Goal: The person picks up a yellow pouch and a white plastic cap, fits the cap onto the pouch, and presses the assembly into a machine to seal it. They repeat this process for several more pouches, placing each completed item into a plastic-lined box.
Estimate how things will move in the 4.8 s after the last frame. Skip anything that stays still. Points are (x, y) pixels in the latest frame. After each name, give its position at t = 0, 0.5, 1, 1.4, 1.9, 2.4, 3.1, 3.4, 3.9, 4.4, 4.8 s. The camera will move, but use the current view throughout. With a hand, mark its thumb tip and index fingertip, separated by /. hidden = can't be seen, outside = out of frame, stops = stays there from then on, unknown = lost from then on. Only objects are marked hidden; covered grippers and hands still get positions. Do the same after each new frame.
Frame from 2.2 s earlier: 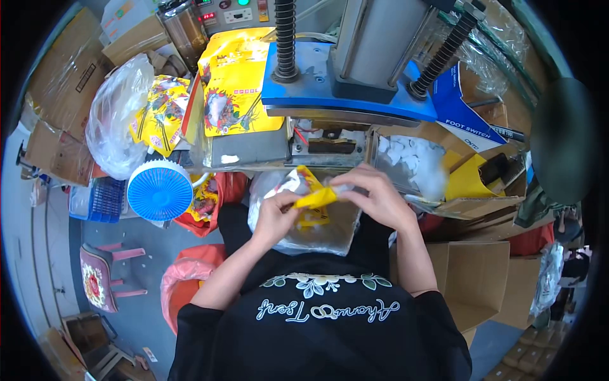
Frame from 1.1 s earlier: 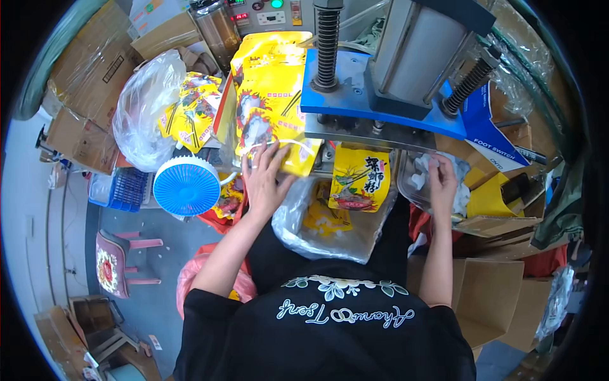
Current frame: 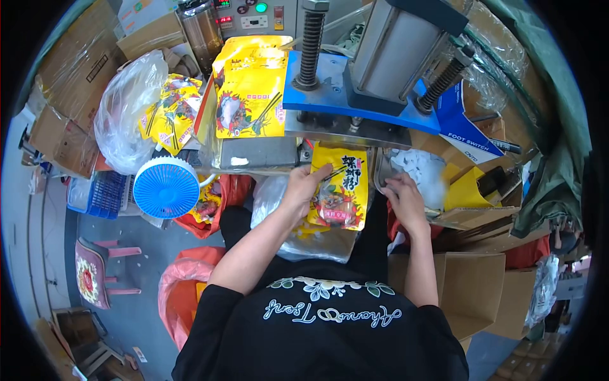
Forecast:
yellow printed pouch: (338, 188) (336, 183) hidden hidden hidden (315, 229) (335, 231) (336, 231) (345, 232) (337, 232) (329, 233)
yellow printed pouch: (251, 103) (253, 145) (334, 207) (338, 185) (334, 179) (319, 175) (307, 228) (309, 230) (301, 218) (312, 197) (312, 197)
white plastic spout cap: hidden hidden hidden hidden hidden hidden (339, 200) (340, 200) (355, 193) (348, 196) (341, 197)
white plastic spout cap: hidden (393, 175) (346, 189) (341, 173) (334, 155) (328, 139) (317, 198) (318, 200) (304, 182) hidden hidden
left hand: (331, 167)/(334, 171) (253, 171)/(253, 163) (319, 217)/(318, 216) (330, 168)/(335, 174) (333, 169)/(338, 171) (310, 169)/(314, 168) (294, 223)/(300, 220) (294, 225)/(301, 220) (293, 210)/(297, 208) (325, 224)/(330, 219) (321, 226)/(326, 222)
right hand: (386, 190)/(389, 182) (389, 178)/(391, 171) (347, 193)/(345, 182) (386, 181)/(383, 173) (308, 229)/(310, 213) (313, 224)/(309, 208) (350, 226)/(342, 196) (352, 225)/(344, 200) (370, 215)/(362, 199) (364, 218)/(357, 203) (360, 214)/(357, 204)

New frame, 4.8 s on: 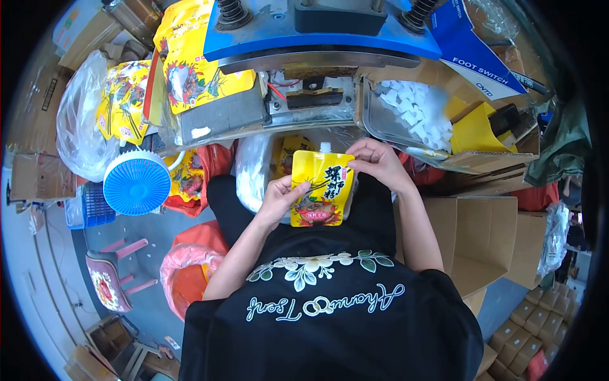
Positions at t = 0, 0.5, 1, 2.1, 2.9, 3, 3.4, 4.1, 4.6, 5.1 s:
yellow printed pouch: (321, 189) (319, 183) (318, 184) (319, 134) (321, 145) (319, 149) (314, 160) (117, 108) (120, 86) (308, 168)
white plastic spout cap: (325, 148) (322, 147) (321, 147) hidden (320, 99) (319, 103) (313, 116) hidden hidden hidden
left hand: (307, 185)/(313, 179) (305, 183)/(310, 177) (308, 183)/(312, 178) (306, 116)/(313, 113) (308, 139)/(317, 133) (306, 143)/(315, 137) (305, 154)/(311, 148) (129, 96)/(118, 93) (118, 98)/(109, 100) (293, 178)/(284, 154)
right hand: (351, 165)/(346, 153) (349, 163)/(339, 151) (347, 164)/(338, 152) (353, 163)/(347, 150) (355, 167)/(350, 150) (354, 167)/(349, 150) (358, 170)/(352, 149) (384, 106)/(381, 103) (386, 105)/(385, 103) (401, 103)/(400, 96)

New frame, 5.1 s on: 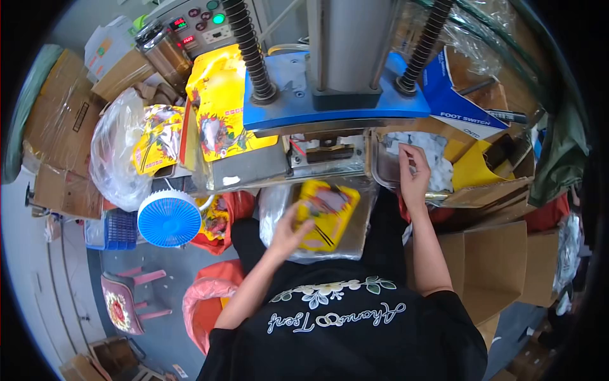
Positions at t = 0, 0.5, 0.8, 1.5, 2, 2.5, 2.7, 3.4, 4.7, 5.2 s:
yellow printed pouch: (229, 123) (238, 141) (261, 166) (329, 195) (333, 188) (333, 182) (333, 182) hidden hidden hidden
yellow printed pouch: hidden hidden (230, 125) (230, 125) (230, 125) (248, 167) (300, 194) (332, 187) hidden hidden
yellow printed pouch: hidden hidden hidden hidden hidden (228, 124) (228, 124) (228, 124) (328, 214) (335, 186)
white plastic spout cap: hidden hidden (390, 158) (330, 148) hidden hidden hidden hidden hidden hidden
white plastic spout cap: hidden hidden hidden hidden (395, 159) (391, 156) (350, 189) hidden hidden hidden
white plastic spout cap: hidden hidden hidden hidden hidden hidden hidden hidden (352, 203) (329, 142)
left hand: (312, 223)/(304, 202) (266, 179)/(247, 153) (252, 184)/(252, 179) (319, 190)/(321, 193) (318, 172)/(323, 174) (246, 186)/(246, 178) (302, 211)/(303, 203) (321, 167)/(327, 169) (318, 221)/(316, 218) (322, 178)/(327, 179)
right hand: (403, 153)/(402, 147) (387, 156)/(387, 149) (393, 161)/(391, 151) (355, 165)/(358, 147) (394, 159)/(396, 150) (387, 162)/(390, 149) (354, 191)/(355, 178) (402, 163)/(405, 157) (349, 211)/(349, 201) (385, 153)/(386, 139)

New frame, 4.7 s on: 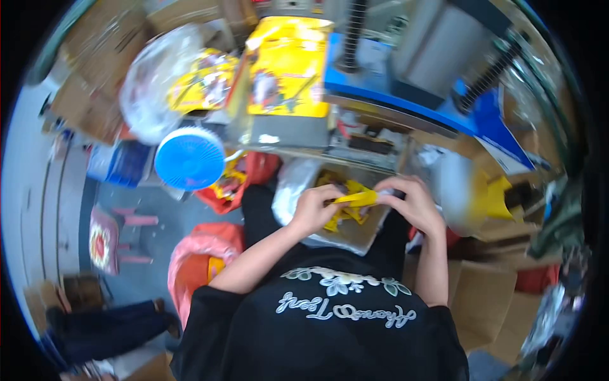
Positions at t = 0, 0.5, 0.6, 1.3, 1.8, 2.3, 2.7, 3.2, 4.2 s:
yellow printed pouch: (355, 199) (366, 176) (367, 175) (367, 170) (367, 170) hidden hidden hidden hidden
yellow printed pouch: (287, 83) (287, 83) (287, 83) (291, 93) (286, 119) (361, 199) (368, 175) (369, 172) hidden
yellow printed pouch: hidden hidden hidden hidden (284, 89) (284, 89) (284, 89) (287, 107) (368, 178)
white plastic spout cap: (383, 193) (375, 132) hidden hidden hidden hidden hidden hidden hidden
white plastic spout cap: hidden hidden hidden hidden (428, 154) (380, 188) (375, 130) hidden hidden
white plastic spout cap: hidden hidden hidden hidden hidden hidden hidden (433, 172) (376, 132)
left hand: (343, 204)/(342, 200) (360, 163)/(362, 166) (361, 158)/(364, 161) (290, 92)/(286, 76) (294, 153)/(297, 143) (350, 207)/(347, 204) (361, 163)/(365, 166) (309, 135)/(300, 112) (365, 162)/(366, 167)
right hand: (380, 199)/(381, 191) (422, 159)/(426, 148) (425, 160)/(427, 152) (418, 161)/(419, 154) (432, 158)/(434, 149) (380, 190)/(379, 183) (443, 173)/(451, 165) (433, 172)/(433, 167) (441, 167)/(448, 160)

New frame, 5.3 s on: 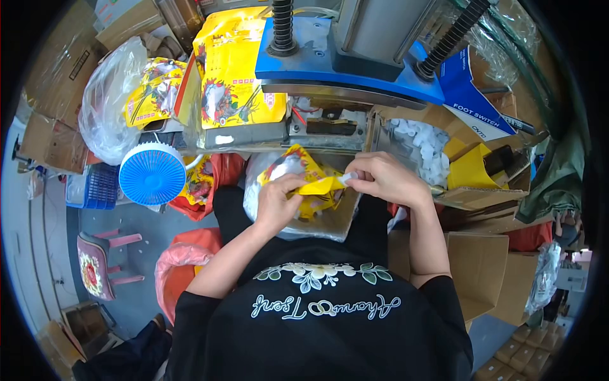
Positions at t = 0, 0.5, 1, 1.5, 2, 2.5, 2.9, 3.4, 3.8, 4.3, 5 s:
yellow printed pouch: (304, 177) (333, 161) (332, 153) (332, 153) hidden hidden hidden hidden hidden hidden hidden
yellow printed pouch: (239, 90) (239, 90) (244, 112) (309, 164) (326, 178) (334, 162) (333, 148) (333, 148) hidden hidden hidden
yellow printed pouch: hidden hidden hidden (240, 94) (240, 94) (240, 94) (237, 98) (293, 164) (328, 171) (331, 151) hidden
yellow printed pouch: hidden hidden hidden hidden hidden hidden hidden (238, 90) (238, 90) (238, 92) (321, 183)
white plastic spout cap: (346, 178) (335, 113) hidden hidden hidden hidden hidden hidden hidden hidden hidden
white plastic spout cap: hidden hidden (402, 141) (367, 150) (357, 170) (332, 112) (333, 116) (334, 121) hidden hidden hidden
white plastic spout cap: hidden hidden hidden hidden hidden hidden (387, 136) (338, 162) (332, 122) hidden hidden
left hand: (301, 193)/(305, 184) (321, 142)/(326, 145) (272, 151)/(256, 118) (301, 178)/(300, 174) (314, 181)/(313, 176) (322, 145)/(328, 149) (268, 123)/(249, 101) (296, 182)/(295, 176) (320, 156)/(322, 161) (287, 114)/(273, 101) (312, 192)/(311, 187)
right hand: (351, 183)/(352, 174) (406, 134)/(412, 122) (401, 145)/(405, 137) (368, 158)/(370, 150) (358, 174)/(361, 164) (393, 129)/(398, 122) (385, 141)/(387, 131) (344, 168)/(346, 154) (380, 145)/(389, 127) (400, 147)/(401, 141) (349, 181)/(348, 172)

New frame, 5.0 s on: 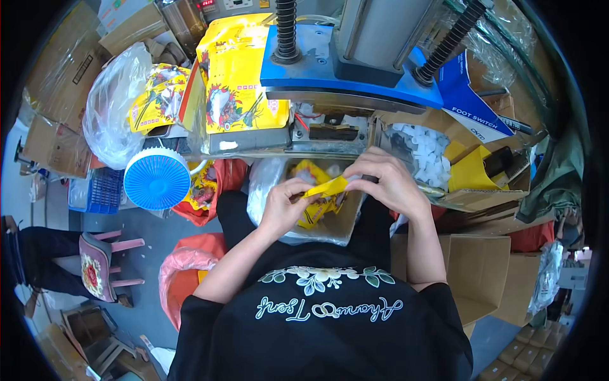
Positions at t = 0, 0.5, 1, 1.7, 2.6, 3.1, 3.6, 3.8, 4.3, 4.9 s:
yellow printed pouch: (324, 188) (333, 163) (332, 158) hidden hidden hidden hidden hidden hidden hidden
yellow printed pouch: (243, 96) (243, 96) (252, 129) (323, 186) (332, 159) hidden hidden hidden hidden hidden
yellow printed pouch: hidden hidden hidden (242, 99) (253, 136) (328, 193) (335, 189) (328, 171) (333, 153) (333, 153)
yellow printed pouch: hidden hidden hidden hidden hidden (241, 97) (241, 97) (241, 97) (241, 97) (300, 163)
white plastic spout cap: hidden hidden (412, 143) (337, 160) hidden hidden hidden hidden hidden hidden
white plastic spout cap: hidden hidden hidden hidden (401, 145) (336, 174) (348, 167) (335, 128) stops
white plastic spout cap: hidden hidden hidden hidden hidden hidden hidden hidden (398, 152) (359, 160)
left hand: (315, 197)/(315, 191) (321, 147)/(325, 152) (265, 154)/(257, 131) (316, 184)/(316, 186) (250, 153)/(247, 141) (318, 199)/(317, 195) (325, 192)/(325, 193) (325, 164)/(328, 166) (293, 127)/(289, 118) (299, 184)/(301, 176)
right hand: (351, 185)/(351, 176) (409, 146)/(417, 134) (409, 141)/(408, 131) (337, 165)/(337, 150) (400, 148)/(402, 140) (341, 180)/(343, 171) (346, 177)/(343, 162) (366, 146)/(368, 132) (394, 156)/(395, 146) (355, 166)/(362, 155)

